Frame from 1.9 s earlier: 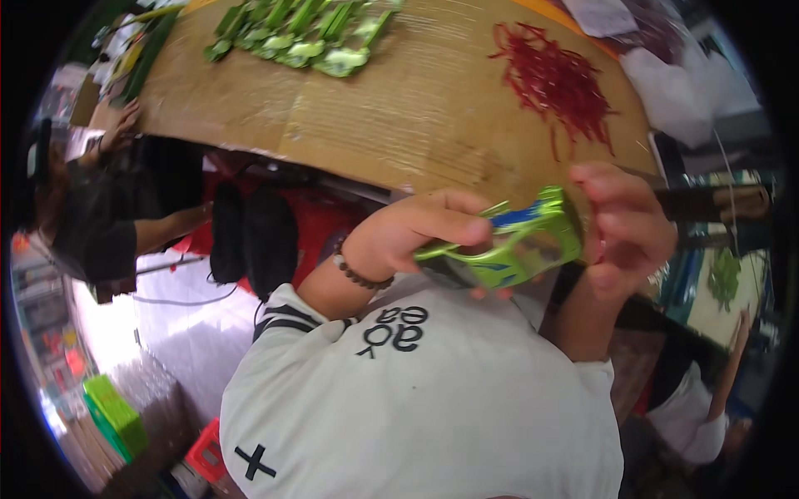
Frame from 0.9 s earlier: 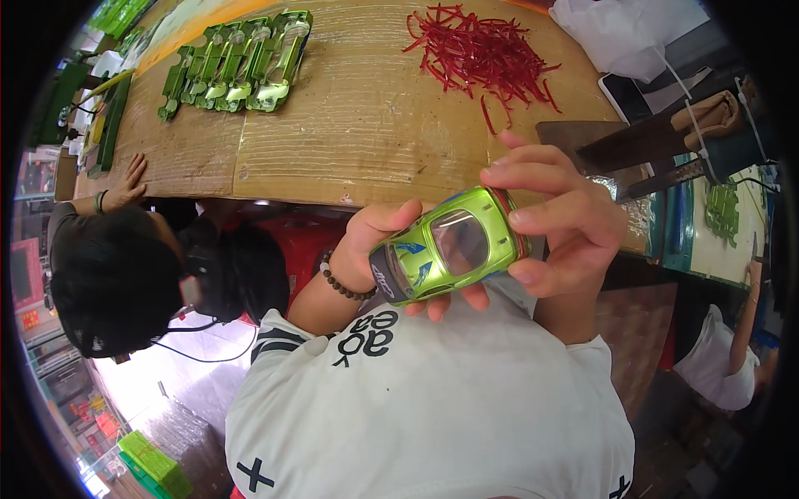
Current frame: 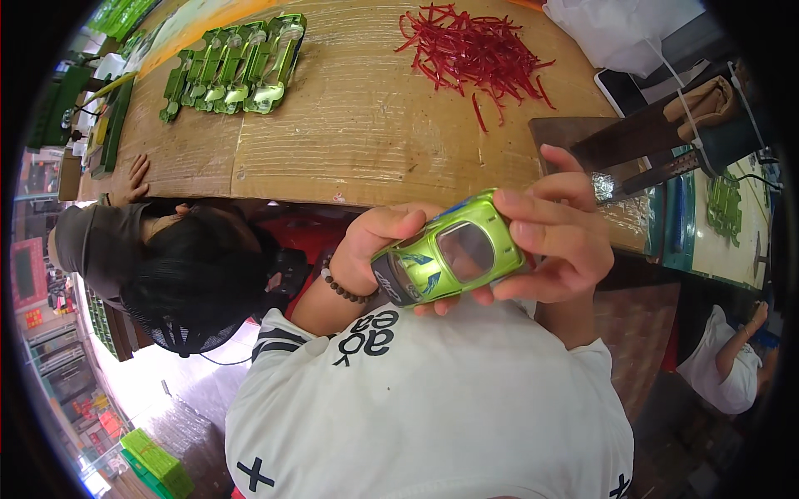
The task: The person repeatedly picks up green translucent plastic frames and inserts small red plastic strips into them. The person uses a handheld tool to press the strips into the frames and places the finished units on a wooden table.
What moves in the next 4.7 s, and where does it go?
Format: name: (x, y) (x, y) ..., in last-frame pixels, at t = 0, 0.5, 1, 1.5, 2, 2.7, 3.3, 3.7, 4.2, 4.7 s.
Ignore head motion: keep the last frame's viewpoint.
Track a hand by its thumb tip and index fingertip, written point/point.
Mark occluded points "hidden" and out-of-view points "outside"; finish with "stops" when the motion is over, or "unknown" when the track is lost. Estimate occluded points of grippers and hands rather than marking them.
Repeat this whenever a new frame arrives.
green toy car shell: (449, 252) (454, 268) (456, 279) (454, 227) (523, 264) (632, 244) (634, 245) (639, 252) (634, 243) (635, 245)
red plastic strip: (513, 249) (525, 272) (525, 289) hidden hidden hidden hidden hidden hidden hidden
left hand: (397, 197)/(484, 244) (391, 227)/(472, 269) (397, 242)/(460, 286) (429, 243)/(459, 239) (493, 348)/(524, 246) (560, 251)/(583, 187) (560, 271)/(595, 202) (562, 274)/(601, 205) (569, 254)/(592, 184) (572, 248)/(597, 181)
right hand: (489, 294)/(504, 236) (506, 303)/(516, 256) (517, 323)/(519, 269) (487, 264)/(514, 202) (564, 261)/(563, 202) (629, 206)/(582, 184) (629, 208)/(593, 188) (633, 209)/(593, 196) (645, 206)/(606, 176) (650, 204)/(616, 176)

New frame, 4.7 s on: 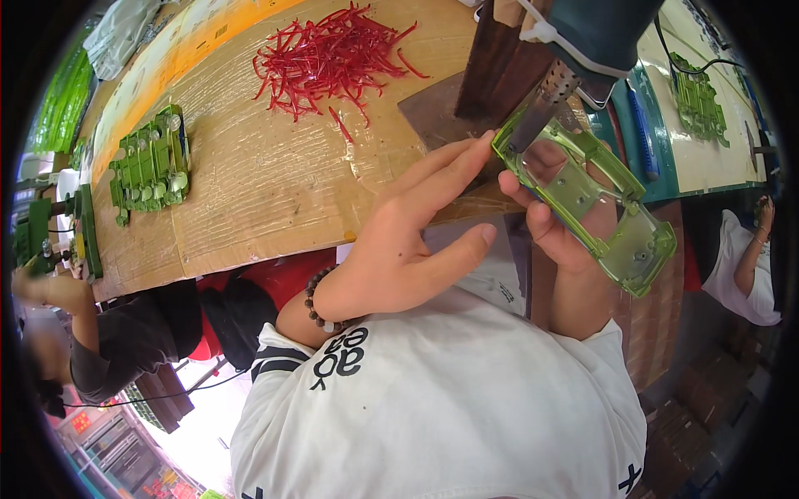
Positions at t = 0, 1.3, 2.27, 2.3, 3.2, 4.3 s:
green toy car shell: (583, 196) (678, 92) hidden hidden hidden hidden
green toy car shell: (131, 175) (131, 175) (152, 158) (154, 158) (249, 192) (309, 330)
red plastic strip: (341, 126) (341, 126) (341, 126) (341, 126) (323, 206) (341, 312)
left hand: (482, 235)/(490, 143) (261, 201)/(236, 163) (179, 136)/(155, 124) (182, 136)/(157, 123) (272, 255)/(257, 245) (263, 290)/(309, 307)
right hand: (592, 138)/(527, 123) (672, 79)/(684, 77) (552, 261)/(561, 246) (484, 275)/(492, 264) (338, 195)/(311, 188) (366, 311)/(348, 305)

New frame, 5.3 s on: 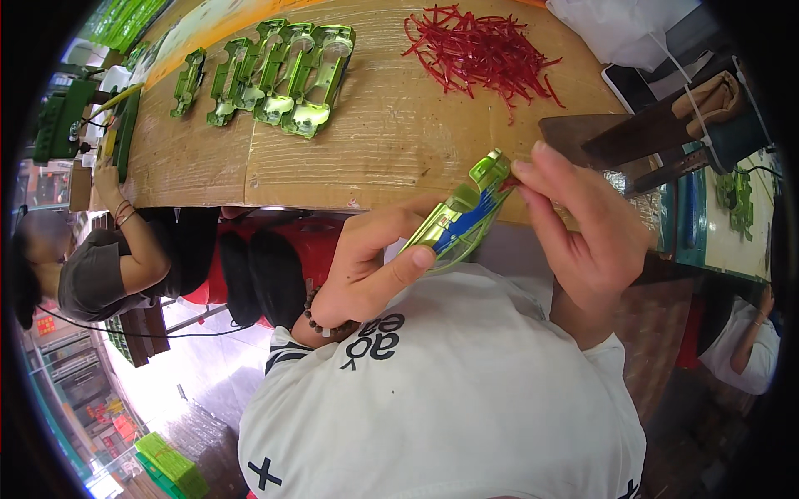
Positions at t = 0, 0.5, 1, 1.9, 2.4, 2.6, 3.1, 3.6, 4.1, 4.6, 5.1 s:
green toy car shell: (459, 218) (459, 216) (472, 207) (500, 199) (625, 260) (643, 234) (657, 242) stops
left hand: (432, 254)/(441, 241) (433, 270)/(440, 241) (443, 271)/(435, 238) (452, 266)/(453, 235) (508, 274)/(530, 221) (562, 246)/(569, 162) (574, 279)/(588, 176) (579, 292)/(606, 187) (579, 251)/(600, 175) (576, 247)/(608, 166) (569, 247)/(604, 166)
right hand: (529, 194)/(532, 160) (513, 204)/(524, 170) (489, 238)/(511, 192) (447, 243)/(526, 172) (617, 216)/(575, 199) (628, 199)/(576, 175) (637, 205)/(584, 190) (642, 212)/(599, 193) (645, 203)/(622, 184) (657, 197)/(636, 183) (654, 195)/(633, 183)

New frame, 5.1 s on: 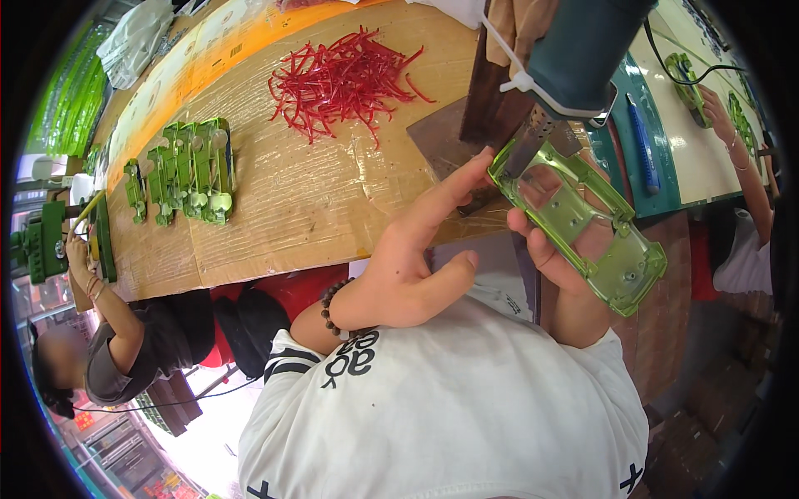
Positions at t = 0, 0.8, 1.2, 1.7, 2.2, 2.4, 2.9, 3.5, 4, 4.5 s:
green toy car shell: (578, 222) (610, 239) (692, 112) hidden hidden hidden hidden hidden hidden hidden
green toy car shell: (218, 170) (218, 170) (224, 159) (252, 192) (259, 200) (264, 213) (331, 269) (327, 262) (327, 252) (331, 259)
red plastic strip: hidden hidden hidden hidden (368, 142) (327, 200) (350, 252) (331, 237) (314, 206) (288, 235)
left hand: (463, 259)/(480, 154) (373, 239)/(351, 159) (245, 195)/(218, 178) (275, 214)/(248, 235) (280, 223)/(252, 242) (287, 242)/(256, 254) (347, 324)/(310, 307) (342, 319)/(317, 307) (345, 272)/(308, 278) (349, 277)/(311, 283)
right hand: (579, 153)/(531, 156) (639, 214)/(588, 170) (696, 105)/(694, 106) (469, 338)/(472, 331) (394, 141)/(388, 125) (351, 188)/(322, 181) (348, 233)/(316, 235) (361, 234)/(310, 219) (359, 221)/(309, 197) (349, 259)/(288, 234)

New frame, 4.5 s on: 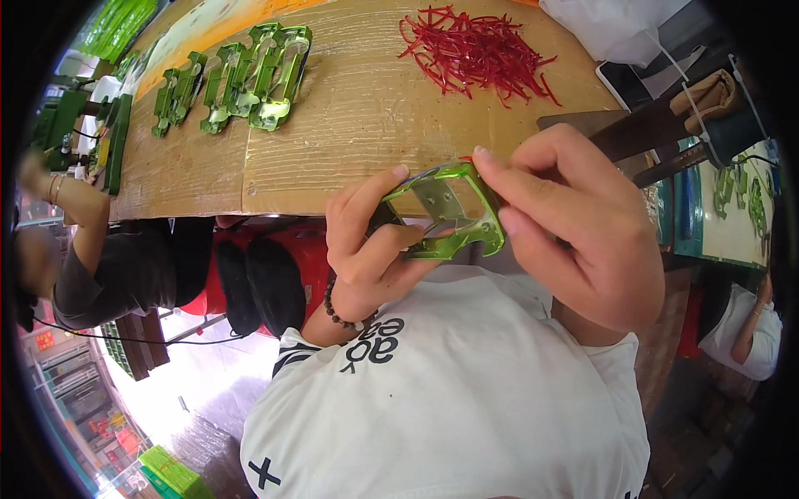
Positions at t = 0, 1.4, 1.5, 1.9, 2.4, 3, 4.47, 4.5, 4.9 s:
green toy car shell: (443, 212) (460, 207) (459, 204) (477, 219) (495, 219) (504, 239) (645, 237) (645, 237) (652, 239)
red plastic strip: (472, 161) (495, 185) (494, 183) (514, 200) (526, 202) (540, 244) hidden hidden hidden
left hand: (450, 237)/(411, 231) (463, 261)/(428, 261) (467, 259)/(432, 259) (477, 271)/(436, 264) (480, 273)/(431, 263) (490, 278)/(457, 255) (577, 263)/(582, 157) (577, 266)/(584, 159) (578, 277)/(590, 167)
right hand: (523, 207)/(491, 157) (456, 229)/(510, 168) (461, 223)/(504, 168) (466, 228)/(522, 179) (471, 256)/(532, 188) (480, 306)/(540, 207) (621, 185)/(589, 173) stops

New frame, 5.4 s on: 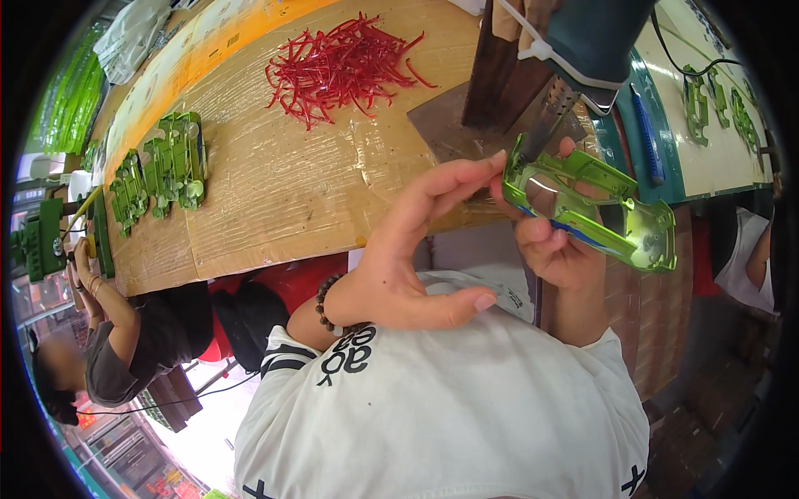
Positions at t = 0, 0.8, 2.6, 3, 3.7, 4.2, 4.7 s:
green toy car shell: (587, 206) (577, 216) (688, 98) hidden hidden hidden hidden
green toy car shell: (190, 158) (190, 158) (190, 158) (188, 159) (227, 176) (230, 175) (226, 196)
red plastic strip: hidden hidden hidden hidden hidden (341, 128) (318, 145)
left hand: (484, 302)/(481, 161) (499, 264)/(483, 142) (250, 223)/(218, 192) (219, 176)/(190, 164) (253, 189)/(232, 201) (255, 191)/(234, 203) (257, 232)/(235, 246)
right hand: (564, 149)/(501, 151) (574, 124)/(544, 153) (692, 93)/(695, 86) (711, 135)/(712, 138) (342, 109)/(351, 88) (353, 125)/(356, 114) (340, 148)/(336, 133)

